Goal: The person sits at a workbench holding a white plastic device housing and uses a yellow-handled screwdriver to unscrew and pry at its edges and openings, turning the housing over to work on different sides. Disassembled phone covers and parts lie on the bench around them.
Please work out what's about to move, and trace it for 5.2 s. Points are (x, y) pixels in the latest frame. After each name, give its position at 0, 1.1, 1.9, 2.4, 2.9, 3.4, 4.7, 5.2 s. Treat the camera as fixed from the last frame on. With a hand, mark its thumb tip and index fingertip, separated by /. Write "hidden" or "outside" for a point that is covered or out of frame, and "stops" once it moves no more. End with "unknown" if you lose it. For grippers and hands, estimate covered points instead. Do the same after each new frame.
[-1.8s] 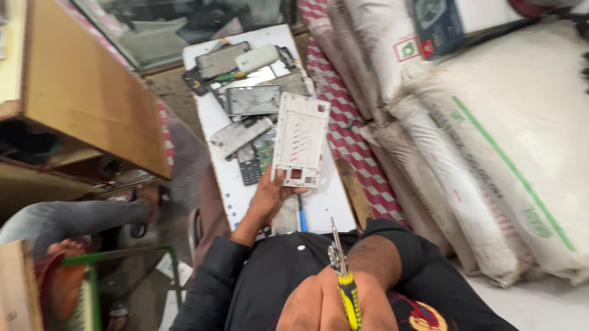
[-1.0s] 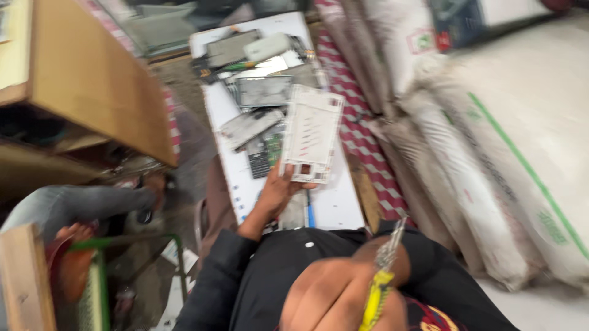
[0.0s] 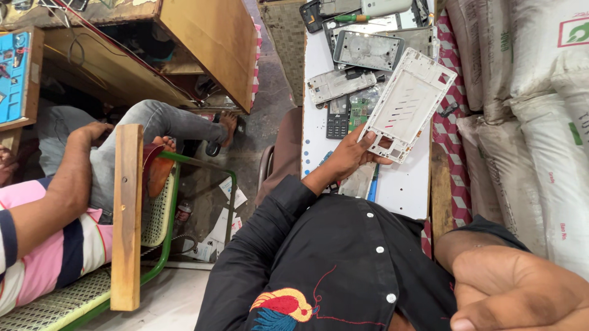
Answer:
white plastic device housing: (408, 106) (391, 110) (392, 110) (393, 112) (392, 114) (403, 109) stops
yellow-handled screwdriver: hidden (454, 311) (401, 296) (356, 283) hidden hidden (456, 301) (395, 232)
left hand: (372, 132)/(386, 123) (355, 134)/(370, 128) (357, 133)/(372, 128) (360, 134)/(374, 130) (358, 137)/(374, 134) (367, 135)/(381, 127) stops
right hand: (486, 326)/(486, 329) (465, 315)/(474, 307) unknown

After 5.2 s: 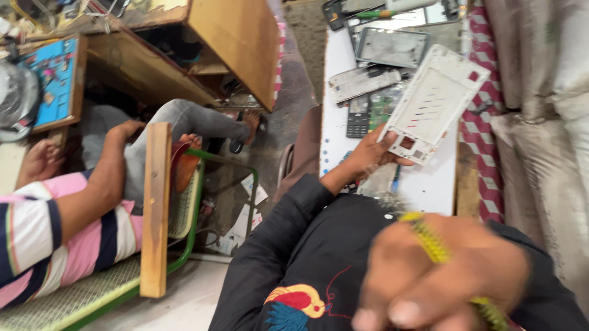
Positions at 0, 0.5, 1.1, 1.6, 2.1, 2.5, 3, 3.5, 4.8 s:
yellow-handled screwdriver: (425, 239) hidden hidden (466, 255) (497, 281) (515, 297) (533, 312) (498, 269) hidden
right hand: (477, 317)/(477, 296) outside/(418, 319) outside/(434, 320) (418, 330)/(420, 299) (497, 322)/(497, 321) (491, 312)/(488, 313) (490, 315)/(495, 319) outside/(530, 330) outside

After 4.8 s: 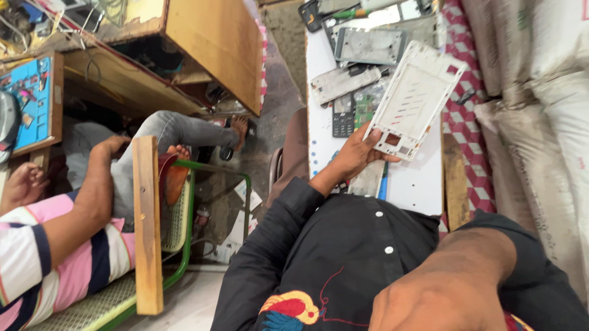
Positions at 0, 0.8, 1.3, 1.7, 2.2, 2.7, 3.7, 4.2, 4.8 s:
white plastic device housing: (415, 101) (416, 101) (413, 101) (413, 100) (405, 99) (404, 95) (408, 94) (405, 95) (403, 92)
yellow-handled screwdriver: hidden (487, 320) (553, 322) (468, 148) (447, 136) (445, 129) (446, 130) (447, 132) (454, 135)
left hand: (378, 129)/(393, 121) (378, 128)/(393, 121) (377, 128)/(392, 121) (376, 126)/(391, 120) (369, 122)/(387, 117) (365, 118)/(382, 112) stops
right hand: outside outside (422, 325)/(410, 322) (432, 184)/(432, 172) (425, 134)/(432, 122) (427, 126)/(438, 109) (430, 123)/(430, 125) (439, 124)/(434, 120) (450, 129)/(444, 114)

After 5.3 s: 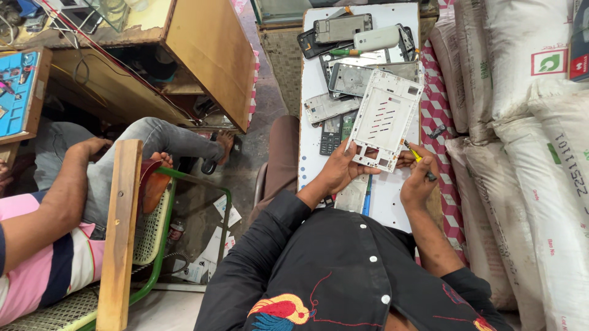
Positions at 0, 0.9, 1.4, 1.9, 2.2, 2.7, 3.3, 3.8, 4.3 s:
yellow-handled screwdriver: (415, 154) (411, 153) (409, 151) (416, 149) (417, 151) (414, 156) (422, 168) (400, 167) (393, 173)
right hand: (428, 158)/(410, 146) (420, 154)/(405, 145) (413, 152)/(404, 144) (423, 153)/(415, 139) (432, 157)/(414, 140) (435, 156)/(412, 145) (422, 154)/(412, 148) (393, 162)/(396, 152) (384, 167)/(386, 156)

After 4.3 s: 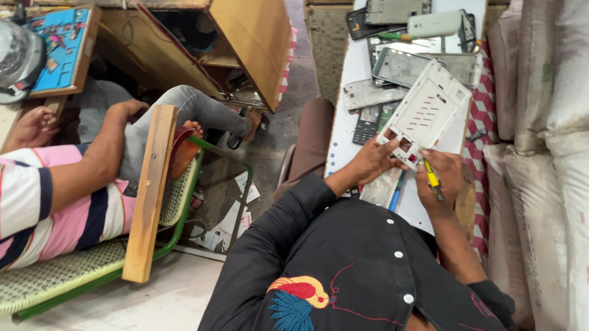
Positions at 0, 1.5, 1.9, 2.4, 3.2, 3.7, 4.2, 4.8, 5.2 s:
white plastic device housing: (425, 115) (423, 136) stops
yellow-handled screwdriver: (429, 171) (411, 167) (408, 167) (407, 169) (406, 166) (406, 163) (411, 159) stops
left hand: (394, 140)/(405, 132) (366, 137)/(392, 139) (368, 138)/(392, 136) (365, 137)/(391, 139) (365, 136)/(391, 139) (370, 134)/(394, 138) (376, 130)/(400, 133) (379, 130)/(400, 133) (382, 131)/(398, 120)
right hand: (420, 164)/(425, 152) (398, 159)/(402, 150) (398, 159)/(402, 151) (395, 161)/(398, 151) (394, 159)/(396, 148) (395, 155)/(397, 143) (398, 151)/(401, 137) stops

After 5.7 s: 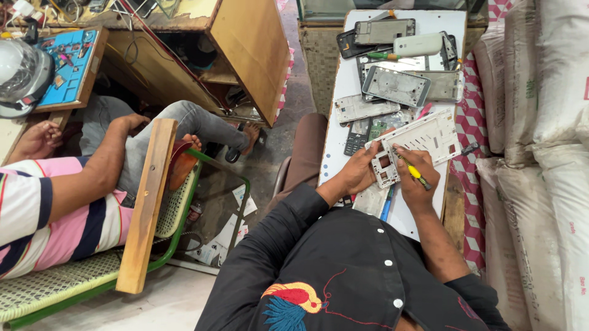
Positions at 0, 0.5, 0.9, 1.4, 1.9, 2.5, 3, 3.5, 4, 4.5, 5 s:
yellow-handled screwdriver: (410, 167) (412, 168) (412, 168) (413, 168) (412, 167) (412, 167) (410, 169) (406, 173) stops
right hand: (396, 161)/(397, 149) (399, 161)/(400, 150) (402, 161)/(402, 151) (401, 162)/(401, 152) (399, 161)/(400, 150) (400, 161)/(400, 150) (399, 162)/(397, 152) (394, 165)/(394, 157) stops

